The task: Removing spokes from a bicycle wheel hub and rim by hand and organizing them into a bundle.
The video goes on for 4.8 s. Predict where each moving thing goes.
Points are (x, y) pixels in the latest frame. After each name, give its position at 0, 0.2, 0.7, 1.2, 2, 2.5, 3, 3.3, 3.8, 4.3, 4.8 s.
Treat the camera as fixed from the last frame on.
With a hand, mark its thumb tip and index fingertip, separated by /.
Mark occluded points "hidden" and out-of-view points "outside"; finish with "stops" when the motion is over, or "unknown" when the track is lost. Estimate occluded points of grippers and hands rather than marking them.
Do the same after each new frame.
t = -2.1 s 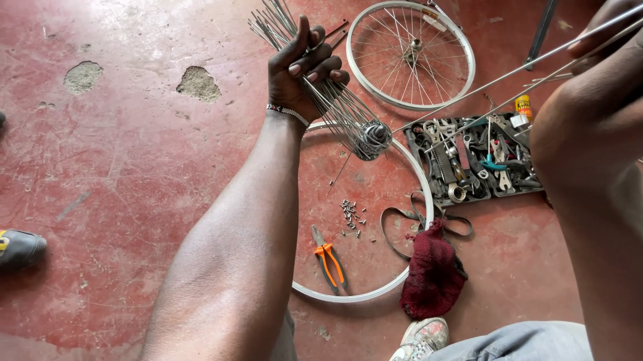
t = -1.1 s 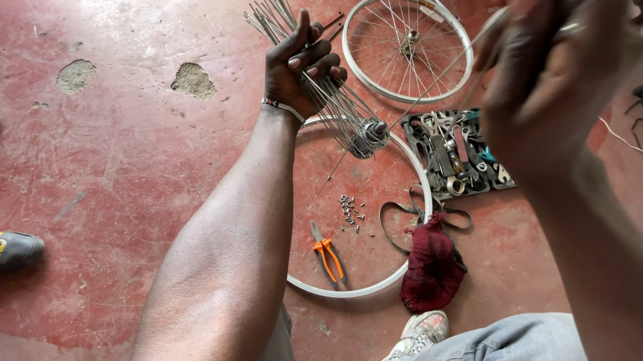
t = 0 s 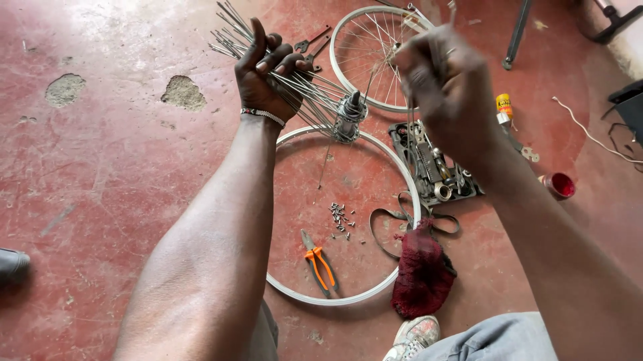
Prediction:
silver bicycle hub with spokes: (349, 118) (350, 120) (347, 128) (347, 131) (349, 141) (348, 139) (351, 132) (350, 133) (353, 140) (355, 127) (354, 127)
small bunch of loose metal spokes: (412, 75) (392, 96) (491, 44) (503, 35) (455, 54) (472, 60) (458, 57) (428, 56) (413, 96) (471, 52) (472, 51)
left hand: (247, 22)/(267, 41) (247, 24)/(266, 43) (251, 27)/(268, 48) (256, 26)/(272, 48) (269, 26)/(285, 51) (267, 27)/(280, 53) (259, 26)/(273, 51) (259, 26)/(274, 50) (264, 26)/(280, 52) (254, 25)/(271, 50) (255, 25)/(273, 49)
right hand: (401, 63)/(403, 70) (368, 77)/(375, 87) outside outside (467, 6)/(457, 27) (473, 11)/(458, 43) (420, 35)/(417, 38) (395, 40)/(418, 49) (376, 72)/(414, 102) outside/(466, 40) outside/(484, 28)

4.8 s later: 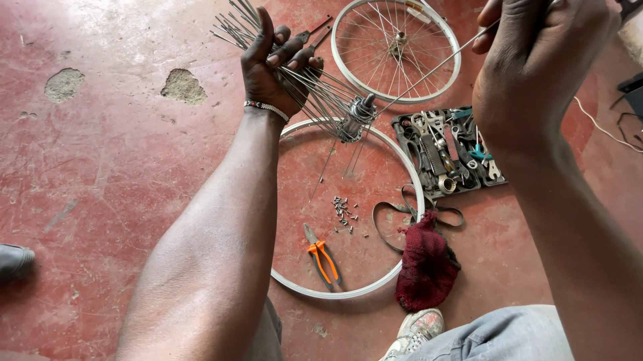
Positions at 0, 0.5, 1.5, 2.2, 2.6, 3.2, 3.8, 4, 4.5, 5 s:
silver bicycle hub with spokes: (357, 119) (357, 118) (363, 115) (362, 110) (362, 110) (356, 95) (352, 100) (352, 105) (355, 106) (356, 119)
small bunch of loose metal spokes: (482, 38) (489, 40) (460, 57) (432, 52) (427, 98) (451, 43) (484, 18) (482, 19) (449, 46) (430, 57)
left hand: (253, 13)/(272, 38) (255, 15)/(273, 40) (253, 14)/(274, 36) (250, 12)/(270, 34) (252, 12)/(270, 35) (231, 16)/(256, 43) (229, 9)/(253, 44) (234, 8)/(255, 48) (235, 11)/(256, 48) (250, 12)/(272, 51)
right hand: outside/(494, 13) outside/(504, 21) outside/(459, 12) (415, 21)/(414, 57) (415, 43)/(405, 59) (442, 15)/(449, 29) outside outside (423, 12)/(423, 20) (398, 40)/(404, 53)

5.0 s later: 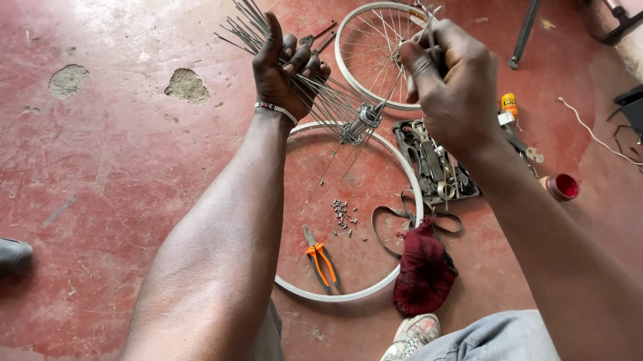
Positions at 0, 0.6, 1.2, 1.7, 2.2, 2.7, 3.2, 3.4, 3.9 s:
silver bicycle hub with spokes: (361, 123) (364, 105) (365, 108) (360, 112) (361, 107) (361, 113) (371, 117) (376, 116) (374, 125)
small bunch of loose metal spokes: (434, 65) (454, 65) (414, 84) (391, 97) (395, 111) (382, 100) (383, 94) (388, 83) (387, 83)
left hand: (261, 18)/(281, 56) (243, 24)/(266, 56) (241, 33)/(274, 46) (229, 37)/(264, 50) (231, 29)/(266, 47) (231, 34)/(272, 31) (237, 35)/(291, 3) (246, 33)/(293, 2) (266, 30)/(303, 3)
right hand: (403, 48)/(409, 60) (416, 43)/(420, 45) (378, 91)/(377, 71) (361, 109)/(353, 101) (401, 117)/(382, 119) (363, 101)/(361, 85) (370, 92)/(374, 85) (377, 85)/(378, 84) (379, 99)/(385, 101)

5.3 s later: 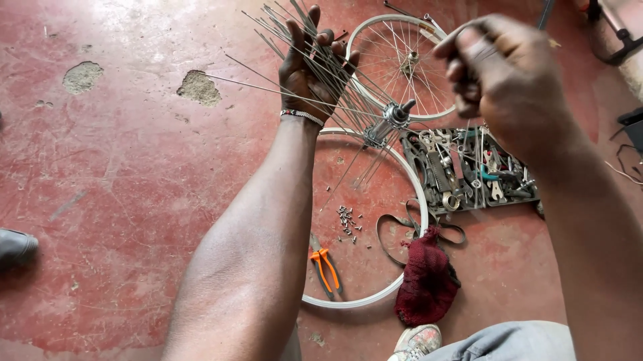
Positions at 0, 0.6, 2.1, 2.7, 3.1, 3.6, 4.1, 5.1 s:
silver bicycle hub with spokes: (387, 124) (386, 133) (381, 122) (383, 127) (383, 131) (381, 134) (381, 141) (380, 144)
small bunch of loose metal spokes: (474, 90) (497, 64) (484, 58) (476, 82) (470, 70) (478, 74) (455, 93) (534, 57)
left hand: (286, 29)/(312, 9) (291, 32)/(321, 12) (273, 33)/(300, 10) (279, 32)/(309, 6) (282, 31)/(314, 8) (287, 29)/(319, 10) (294, 29)/(329, 15) (296, 30)/(330, 15)
right hand: (464, 38)/(445, 50) outside/(517, 8) (484, 15)/(470, 17) (489, 10)/(468, 32) (479, 15)/(474, 18) (494, 25)/(490, 22) (464, 49)/(453, 48) outside/(593, 6)

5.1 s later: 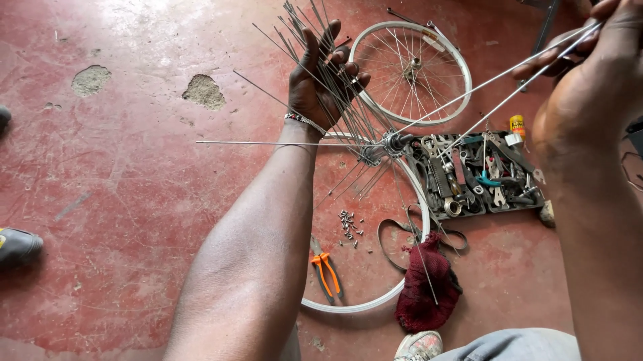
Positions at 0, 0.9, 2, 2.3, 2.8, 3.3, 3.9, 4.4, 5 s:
small bunch of loose metal spokes: (537, 65) (543, 68) (470, 82) (449, 90) (435, 117) (435, 112) (423, 92) (440, 89) (428, 94)
left hand: (302, 35)/(336, 22) (301, 36)/(337, 22) (311, 37)/(346, 22) (309, 36)/(344, 20) (304, 36)/(342, 19) (310, 37)/(350, 20) (321, 44)/(352, 25) (319, 44)/(349, 28) (321, 42)/(350, 32)
right hand: (642, 3)/(596, 16) (615, 25)/(577, 46) (496, 22)/(481, 49) (461, 50)/(448, 69) (428, 81)/(413, 97) (392, 113)/(395, 123) (391, 108)/(396, 118) (408, 96)/(411, 104) (392, 96)/(393, 111)

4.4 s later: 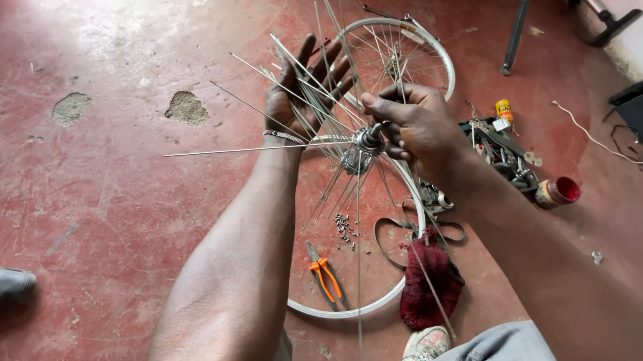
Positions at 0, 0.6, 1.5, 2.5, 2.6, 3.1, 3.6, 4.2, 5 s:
silver bicycle hub with spokes: (364, 150) (357, 153) (342, 146) (340, 163) (343, 164) (357, 146) (357, 132) (361, 130) (347, 150)
small bunch of loose metal spokes: (401, 90) (390, 96) (406, 101) (460, 74) (458, 73) (410, 79) hidden hidden hidden
left hand: (283, 55)/(311, 36) (285, 53)/(313, 40) (264, 59)/(281, 67) (278, 58)/(295, 68) (281, 58)/(297, 68) (274, 60)/(293, 67) (255, 57)/(280, 63) (254, 58)/(280, 62) (263, 58)/(283, 66)
right hand: (370, 100)/(374, 108) (355, 102)/(359, 116) (396, 91)/(395, 130) (516, 9)/(471, 52) (500, 10)/(456, 64) (411, 62)/(411, 92) (326, 158)/(366, 135) (348, 156)/(360, 149) (372, 172)/(356, 170)

